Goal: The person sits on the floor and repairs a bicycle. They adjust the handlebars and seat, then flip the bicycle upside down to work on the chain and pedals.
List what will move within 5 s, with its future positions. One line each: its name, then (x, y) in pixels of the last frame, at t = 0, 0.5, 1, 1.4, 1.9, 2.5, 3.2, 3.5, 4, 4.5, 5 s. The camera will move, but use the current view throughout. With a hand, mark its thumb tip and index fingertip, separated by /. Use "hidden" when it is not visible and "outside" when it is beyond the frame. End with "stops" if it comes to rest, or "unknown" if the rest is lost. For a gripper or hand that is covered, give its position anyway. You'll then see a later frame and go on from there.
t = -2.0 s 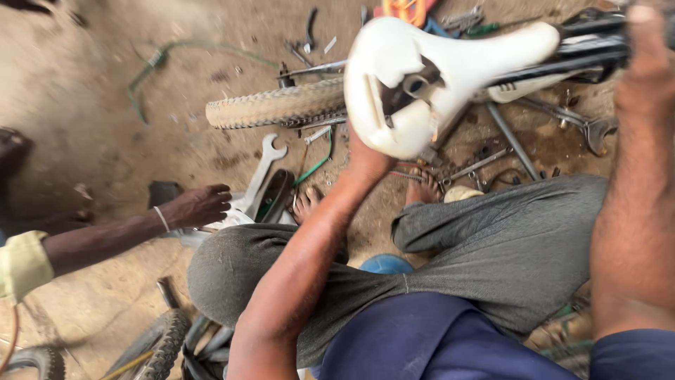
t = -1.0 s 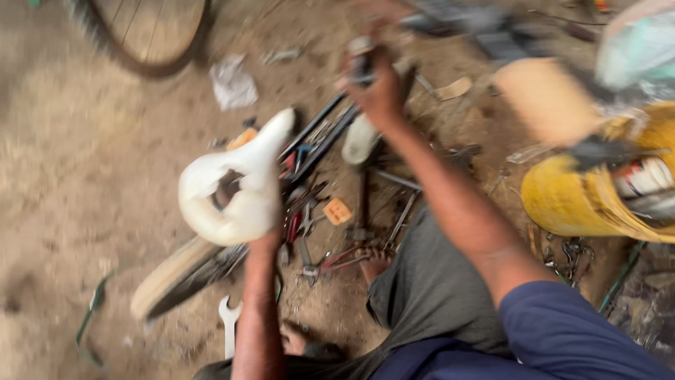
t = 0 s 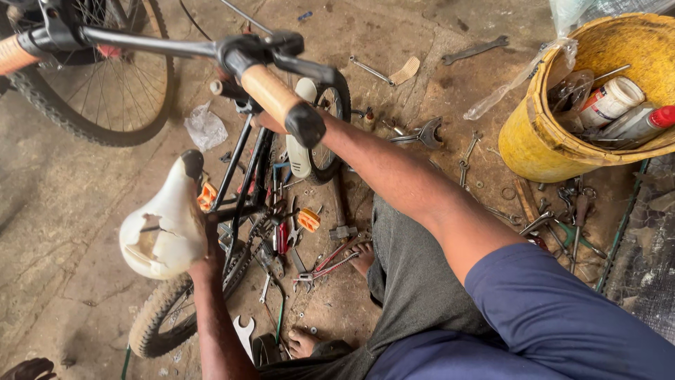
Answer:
small black bicycle with cracked white seat: (245, 190) (243, 194) (242, 198) (239, 205) stops
left hand: (213, 216)/(205, 213) (219, 212)/(206, 207) (218, 210)/(204, 206) (221, 209)/(212, 204) (224, 208)/(210, 202) stops
right hand: (250, 125)/(253, 96) (256, 119)/(252, 79) (258, 122)/(254, 82) (264, 116)/(261, 75) (267, 114)/(256, 69) (259, 101)/(253, 60) (262, 97)/(267, 61) (265, 98)/(271, 65) (277, 96)/(278, 67) unknown

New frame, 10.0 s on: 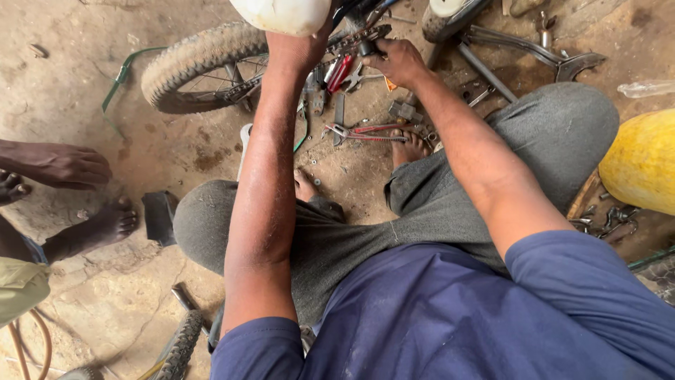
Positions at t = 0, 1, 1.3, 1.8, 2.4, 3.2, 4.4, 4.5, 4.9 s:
left hand: (333, 11)/outside (322, 17)/outside (322, 1)/outside outside outside outside outside stops
right hand: (367, 67)/(375, 55) (379, 58)/(386, 35) (366, 68)/(382, 37) (377, 52)/(380, 36) (339, 92)/(340, 86) (349, 113)/(356, 112) (378, 83)/(389, 64) (375, 85)/(387, 65) (385, 76)/(387, 75)

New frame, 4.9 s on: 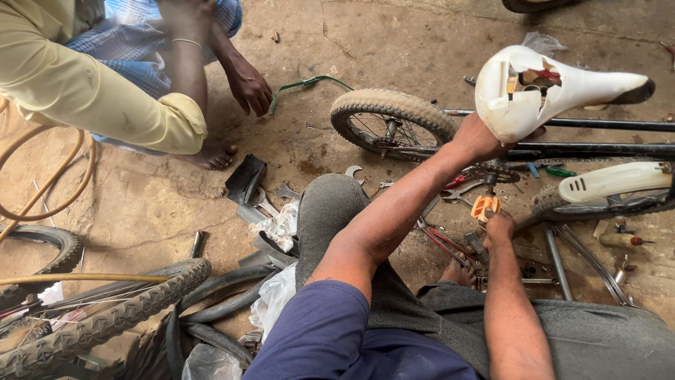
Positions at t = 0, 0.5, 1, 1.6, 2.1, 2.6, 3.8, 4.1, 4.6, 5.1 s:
left hand: (533, 134)/(525, 115) (536, 134)/(527, 113) (534, 134)/(528, 113) (525, 134)/(529, 118) (520, 136)/(524, 121) (523, 137)/(528, 120) (519, 135)/(526, 115) (518, 137)/(522, 118) stops
right hand: (490, 210)/(490, 211) (543, 205)/(537, 204) (515, 184)/(529, 185) (516, 191)/(533, 191) (517, 191)/(533, 189) (517, 190)/(533, 189) (518, 186)/(529, 191) stops

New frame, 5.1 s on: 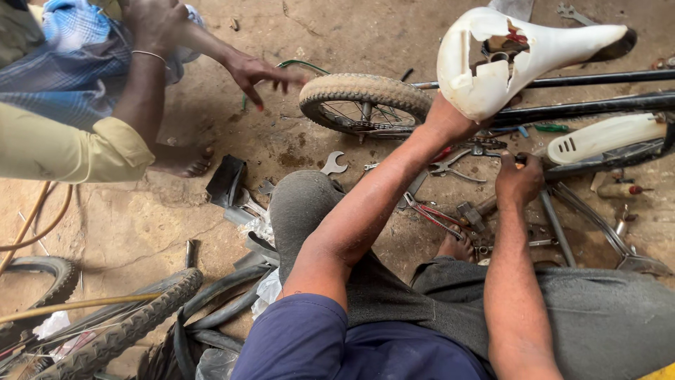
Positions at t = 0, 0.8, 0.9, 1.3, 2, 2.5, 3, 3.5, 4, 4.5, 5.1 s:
small black bicycle with cracked white seat: (501, 118) (498, 117) (498, 117) (498, 116) (490, 117) (490, 117) (490, 122) (485, 121) (492, 118) (488, 116) (487, 111)
left hand: (498, 109)/(502, 87) (503, 101)/(499, 83) (499, 103)/(496, 85) (488, 106)/(492, 87) (480, 105)/(482, 85) (486, 104)/(486, 83) (495, 109)/(495, 84) (493, 105)/(491, 84) (507, 104)/(501, 81) (501, 94)/(498, 76) (511, 96)/(503, 86)
right hand: (505, 154)/(517, 158) (448, 152)/(448, 158) (439, 157)/(438, 159) (429, 166)/(431, 162) (424, 170)/(424, 165) (421, 174)/(426, 173) (461, 177)/(456, 181) (465, 182)/(476, 186) (505, 185)/(519, 185) (503, 181)/(521, 179) (501, 181)/(530, 181)

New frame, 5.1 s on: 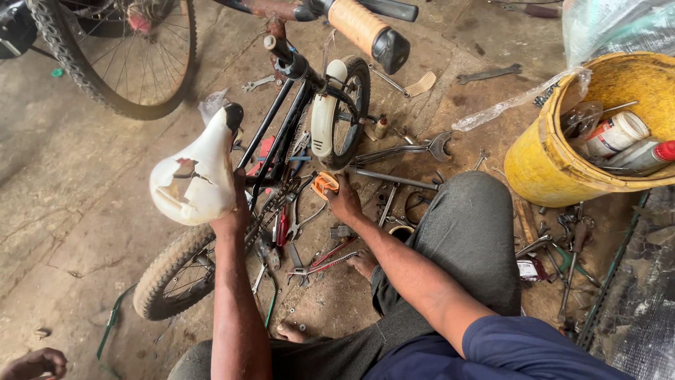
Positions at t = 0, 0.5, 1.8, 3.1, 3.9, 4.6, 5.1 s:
small black bicycle with cracked white seat: (258, 179) (259, 178) (263, 177) (266, 178) (261, 184) (259, 168) (269, 169)
left hand: (242, 172)/(235, 170) (244, 171)/(229, 164) (249, 173)/(242, 170) (251, 174)/(244, 164) (253, 178)/(237, 167) (252, 162)/(243, 154) (257, 165)/(249, 160)
right hand: (328, 192)/(341, 172) (312, 152)/(319, 136) (300, 107)/(301, 97) (319, 125)/(317, 108) (262, 145)/(258, 127) (270, 146)/(259, 125) (275, 149)/(268, 131)

